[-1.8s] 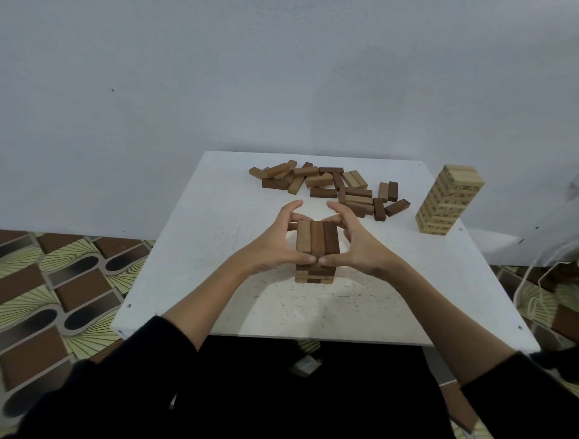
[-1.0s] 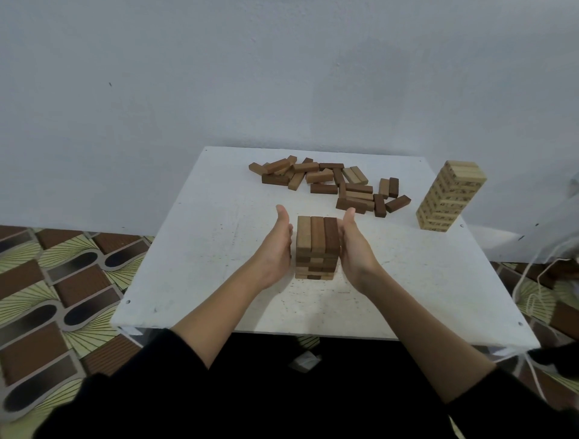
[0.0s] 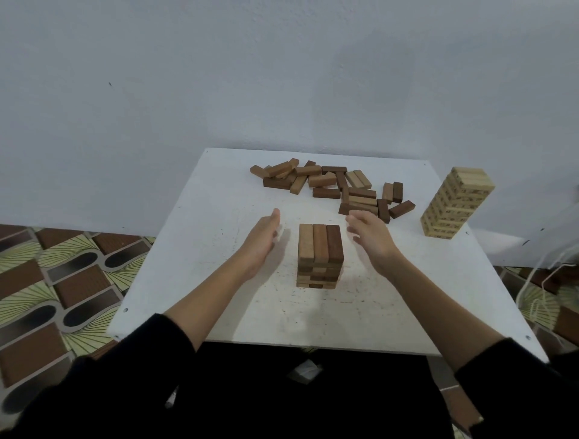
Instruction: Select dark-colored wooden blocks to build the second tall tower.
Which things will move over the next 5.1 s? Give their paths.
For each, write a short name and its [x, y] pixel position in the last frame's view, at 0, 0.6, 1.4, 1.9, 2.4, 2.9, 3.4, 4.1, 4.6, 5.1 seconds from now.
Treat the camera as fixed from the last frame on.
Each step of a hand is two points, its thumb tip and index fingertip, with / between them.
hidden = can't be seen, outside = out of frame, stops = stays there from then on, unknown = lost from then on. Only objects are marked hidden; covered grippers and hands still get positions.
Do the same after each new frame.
dark brown wooden block: [277, 183] [276, 179] [277, 187] [284, 207] [293, 211] [297, 212] [297, 213] [298, 214] [297, 215] [314, 209]
tan wooden block: [298, 184] [298, 184] [291, 200] [293, 201] [294, 205] [295, 206] [298, 208] [298, 207] [297, 208] [314, 198]
dark brown wooden block: [327, 193] [318, 187] [311, 194] [307, 198] [298, 195] [300, 196] [298, 197] [297, 197] [297, 198] [313, 187]
left hand: [277, 210]/[282, 219] [285, 199]/[282, 178] [278, 189]/[276, 187] [268, 199]/[271, 190] [279, 204]/[275, 190] [293, 223]/[284, 185] [292, 221]/[284, 189] [295, 219]/[282, 185] [293, 223]/[284, 190] [305, 215]/[297, 172]
right hand: [350, 215]/[347, 213] [320, 199]/[306, 186] [318, 200]/[296, 192] [307, 190]/[311, 192] [298, 218]/[297, 183] [301, 222]/[307, 183] [299, 222]/[311, 187] [300, 221]/[311, 188] [302, 223]/[307, 191] [317, 216]/[324, 166]

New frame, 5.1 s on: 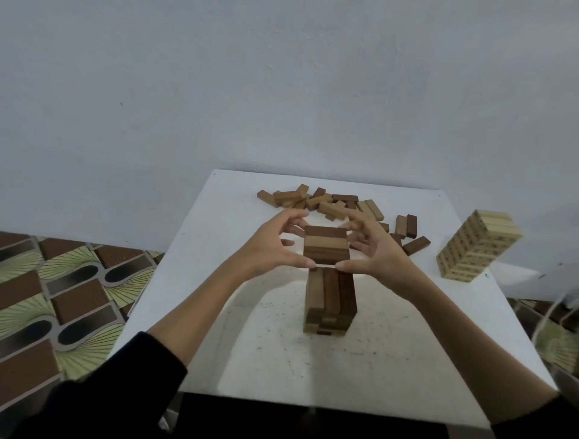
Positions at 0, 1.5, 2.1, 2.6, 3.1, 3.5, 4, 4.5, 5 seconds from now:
dark brown wooden block: [326, 255] [333, 297] stops
tan wooden block: [326, 243] [334, 283] stops
dark brown wooden block: [326, 232] [334, 270] stops
left hand: [315, 260]/[309, 212] [332, 314]/[323, 243] [332, 316]/[319, 244] unknown
right hand: [329, 263]/[338, 208] [329, 316]/[342, 241] [327, 318]/[340, 243] unknown

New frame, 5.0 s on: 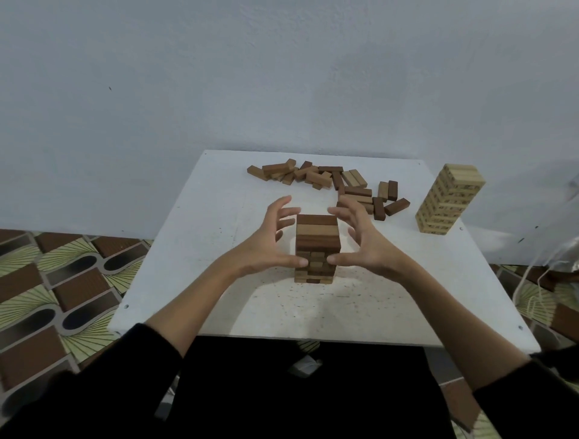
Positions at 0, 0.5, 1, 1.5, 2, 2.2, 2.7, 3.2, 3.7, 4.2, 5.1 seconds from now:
medium brown wooden block: [341, 193] [341, 193] [341, 193] [341, 193] [332, 192] [329, 195] [327, 197] [306, 202] [301, 207] [298, 210] [300, 195]
dark brown wooden block: [349, 209] [349, 209] [349, 209] [349, 209] [349, 209] [349, 209] [334, 206] [319, 197] [310, 205] [307, 209] [310, 193]
medium brown wooden block: hidden hidden hidden hidden hidden hidden hidden hidden [320, 207] [317, 212] [321, 194]
left hand: [315, 261]/[293, 198] [318, 258]/[298, 197] [319, 260]/[297, 197] [297, 199]/[301, 190] [294, 208]/[297, 207] [302, 205]/[307, 197] [316, 216]/[322, 194] [296, 215]/[307, 205] [296, 222]/[309, 200] [307, 225]/[305, 188] [309, 213]/[308, 170]
right hand: [322, 257]/[334, 200] [317, 259]/[335, 198] [317, 259]/[333, 199] [357, 199]/[351, 190] [335, 212]/[323, 215] [349, 204]/[337, 197] [342, 202]/[340, 200] [320, 195]/[328, 200] [319, 212]/[321, 194] [305, 226]/[312, 193] [310, 211]/[312, 170]

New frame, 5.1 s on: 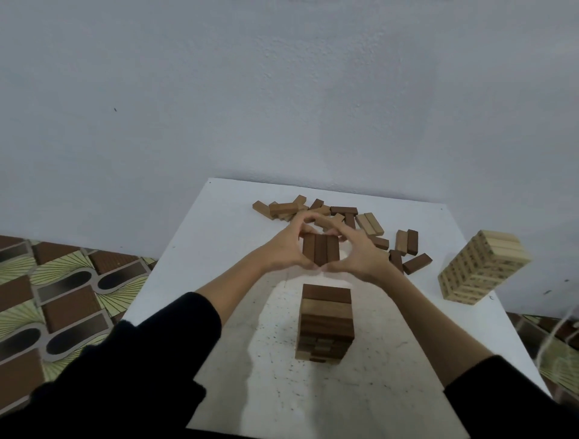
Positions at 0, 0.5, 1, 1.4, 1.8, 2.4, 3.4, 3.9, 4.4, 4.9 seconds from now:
medium brown wooden block: [308, 248] [313, 275] [311, 303] stops
dark brown wooden block: [320, 249] [330, 278] [329, 308] stops
medium brown wooden block: [333, 250] [346, 278] [347, 307] stops
left hand: [318, 271]/[320, 221] [324, 297]/[326, 229] [325, 333]/[324, 254] [320, 335]/[314, 253] [325, 335]/[316, 253] [322, 334]/[310, 255] [293, 274]/[342, 295] [299, 276]/[346, 300] [271, 259]/[286, 260] [275, 247]/[277, 242]
right hand: [319, 270]/[323, 220] [329, 298]/[331, 233] [329, 330]/[335, 259] [328, 337]/[338, 259] [326, 335]/[336, 260] [323, 336]/[335, 262] [367, 282]/[337, 273] [362, 283]/[326, 296] [380, 262]/[364, 255] [340, 237]/[329, 238]

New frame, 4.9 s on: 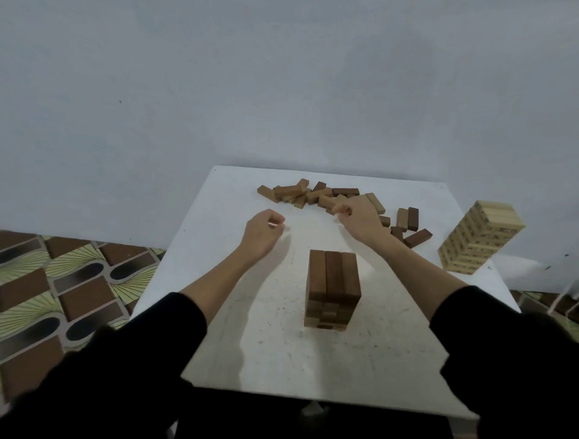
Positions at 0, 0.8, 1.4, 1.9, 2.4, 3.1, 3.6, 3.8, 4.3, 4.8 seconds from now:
light brown wooden block: [330, 204] [307, 217] [310, 228] [310, 226] [307, 228] [310, 233] [309, 232] [310, 232] [310, 233] [311, 219]
medium brown wooden block: [289, 191] [288, 190] [291, 220] [300, 228] [304, 233] [307, 240] [309, 240] [310, 240] [310, 242] [311, 228]
light brown wooden block: [318, 195] [315, 196] [305, 210] [318, 220] [313, 220] [310, 223] [309, 223] [310, 223] [310, 223] [311, 210]
left hand: [281, 224]/[283, 220] [287, 198]/[290, 181] [300, 221]/[289, 214] [298, 230]/[293, 206] [309, 239]/[292, 198] [305, 245]/[288, 199] [307, 246]/[287, 201] [308, 245]/[287, 201] [306, 246]/[288, 201] [306, 234]/[294, 196]
right hand: [342, 214]/[332, 215] [322, 195]/[315, 187] [305, 218]/[312, 214] [313, 219]/[322, 217] [306, 242]/[318, 209] [311, 244]/[323, 209] [314, 244]/[322, 212] [315, 244]/[322, 213] [316, 245]/[323, 210] [319, 233]/[321, 196]

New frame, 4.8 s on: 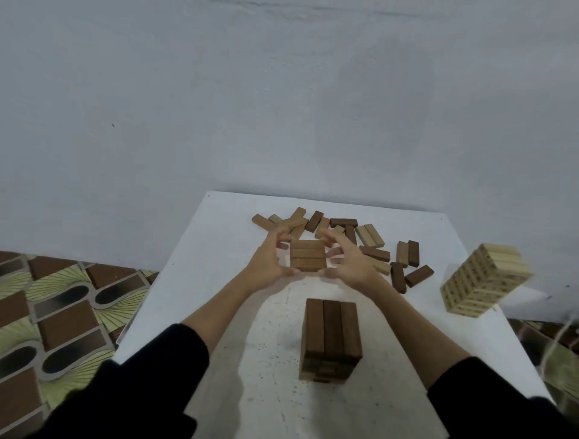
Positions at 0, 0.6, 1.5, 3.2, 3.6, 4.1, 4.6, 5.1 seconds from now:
light brown wooden block: [308, 253] [335, 287] [337, 319] stops
medium brown wooden block: [308, 264] [335, 307] [337, 340] stops
light brown wooden block: [308, 244] [336, 275] [336, 307] stops
left hand: [303, 274]/[290, 231] [322, 321]/[308, 248] [329, 361]/[314, 274] unknown
right hand: [316, 273]/[319, 232] [347, 327]/[351, 257] [338, 361]/[354, 280] unknown

